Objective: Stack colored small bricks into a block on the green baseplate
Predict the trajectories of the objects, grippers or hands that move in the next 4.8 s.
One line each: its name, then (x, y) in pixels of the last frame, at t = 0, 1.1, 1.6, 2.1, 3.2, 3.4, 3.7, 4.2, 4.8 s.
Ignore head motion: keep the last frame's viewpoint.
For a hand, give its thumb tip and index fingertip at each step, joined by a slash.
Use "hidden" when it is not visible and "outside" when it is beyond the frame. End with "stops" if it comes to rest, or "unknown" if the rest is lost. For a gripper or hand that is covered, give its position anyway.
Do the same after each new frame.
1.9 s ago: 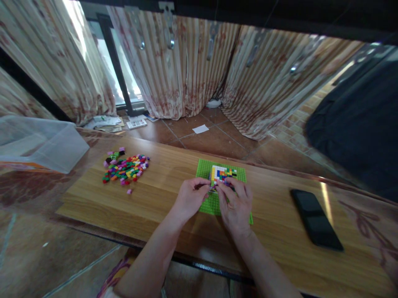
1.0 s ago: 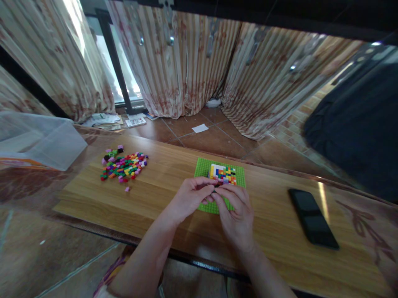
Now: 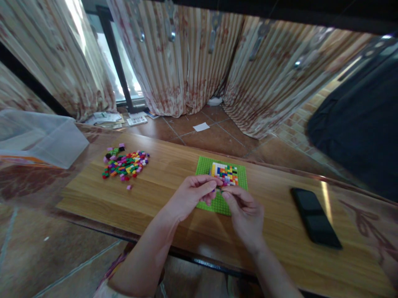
small green brick: hidden hidden (223, 192) (224, 189) (222, 180) (221, 179) (221, 179) hidden hidden
left hand: (220, 184)/(223, 186) (224, 190)/(224, 192) (226, 191)/(226, 198) (225, 189)/(223, 195) (212, 181)/(213, 187) (211, 181)/(212, 187) (211, 181)/(212, 187) (215, 180)/(213, 182) (218, 183)/(220, 182)
right hand: (224, 193)/(222, 192) (235, 188)/(232, 183) (225, 195)/(221, 183) (228, 191)/(226, 188) (224, 181)/(222, 179) (223, 183)/(220, 180) (223, 186)/(219, 180) (234, 183)/(231, 177) (215, 193)/(213, 186)

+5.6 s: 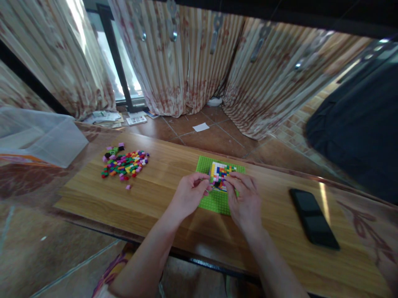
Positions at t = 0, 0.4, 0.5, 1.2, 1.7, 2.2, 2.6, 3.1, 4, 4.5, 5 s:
left hand: (209, 181)/(212, 180) (208, 183)/(212, 182) (208, 183)/(212, 182) (207, 184)/(211, 184) (208, 185)/(212, 185) (208, 186)/(212, 184) (204, 184)/(208, 184) (146, 162)/(146, 158) (138, 162)/(143, 162) (140, 164)/(142, 163) (171, 164)/(173, 165)
right hand: (227, 181)/(223, 179) (224, 178)/(220, 180) (224, 179)/(219, 181) (228, 184)/(224, 179) (227, 188)/(223, 180) (227, 188)/(220, 176) (229, 188)/(228, 175) (230, 188)/(228, 181) (227, 190)/(224, 185) (226, 190)/(224, 185) (235, 185)/(230, 182)

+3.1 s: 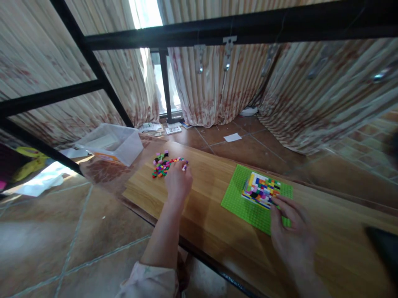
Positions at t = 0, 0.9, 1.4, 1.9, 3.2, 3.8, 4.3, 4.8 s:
green baseplate with multicolored brick block: (259, 195) (259, 195) (259, 195) (259, 195) (266, 193) (265, 192) (262, 193) (263, 199)
small red brick: hidden hidden hidden (211, 169) (262, 187) (261, 196) (259, 205) (259, 205)
left hand: (188, 168)/(187, 164) (179, 167)/(183, 167) (180, 168)/(182, 168) (209, 172)/(211, 173) (259, 190)/(262, 192) (256, 192)/(264, 192) (246, 193)/(253, 181) (244, 211)/(256, 191)
right hand: (274, 207)/(271, 199) (270, 208)/(266, 202) (270, 208)/(265, 202) (281, 205)/(274, 200) (281, 203)/(281, 191) (270, 205)/(274, 186) (275, 208)/(273, 194) (267, 210)/(274, 194)

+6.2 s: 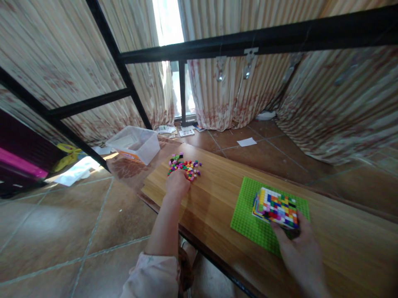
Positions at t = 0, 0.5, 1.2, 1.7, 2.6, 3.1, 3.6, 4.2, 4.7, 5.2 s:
green baseplate with multicolored brick block: (273, 212) (270, 211) (272, 209) (273, 209) (270, 208) (265, 210) (264, 209) stops
small pink brick: hidden (190, 173) (265, 208) (268, 209) hidden hidden hidden hidden hidden hidden
small orange brick: hidden hidden hidden hidden hidden hidden hidden (248, 190) (258, 206) (258, 204)
left hand: (188, 181)/(189, 180) (193, 175)/(193, 177) (266, 208)/(273, 209) (265, 208)/(272, 210) (256, 204)/(263, 194) (206, 180)/(209, 177) (196, 175)/(197, 176) (247, 192)/(250, 192) (258, 211)/(262, 211) (258, 209)/(263, 210)
right hand: (273, 218)/(293, 210) (275, 218)/(291, 208) (275, 218)/(289, 205) (275, 217)/(289, 203) (273, 218)/(285, 204) (268, 219)/(284, 208) (267, 218)/(282, 206) (267, 219)/(280, 203) stops

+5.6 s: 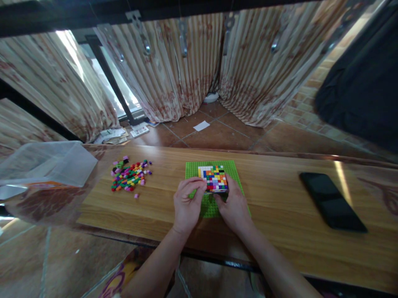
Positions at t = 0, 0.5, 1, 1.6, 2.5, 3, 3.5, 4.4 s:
green baseplate with multicolored brick block: (213, 184) (213, 183) (213, 183) (211, 183) (212, 183) (212, 184) (220, 187) (223, 206)
left hand: (205, 186)/(207, 186) (203, 189)/(206, 187) (202, 189)/(205, 187) (203, 190)/(206, 187) (200, 192)/(206, 186) (199, 185)/(195, 168) (208, 179)/(206, 168) (197, 208)/(200, 205)
right hand: (217, 193)/(223, 173) (217, 192)/(223, 173) (217, 193)/(223, 174) (216, 193)/(222, 173) (216, 193)/(222, 174) (217, 195)/(226, 174) (218, 200)/(231, 177) (320, 263)/(308, 245)

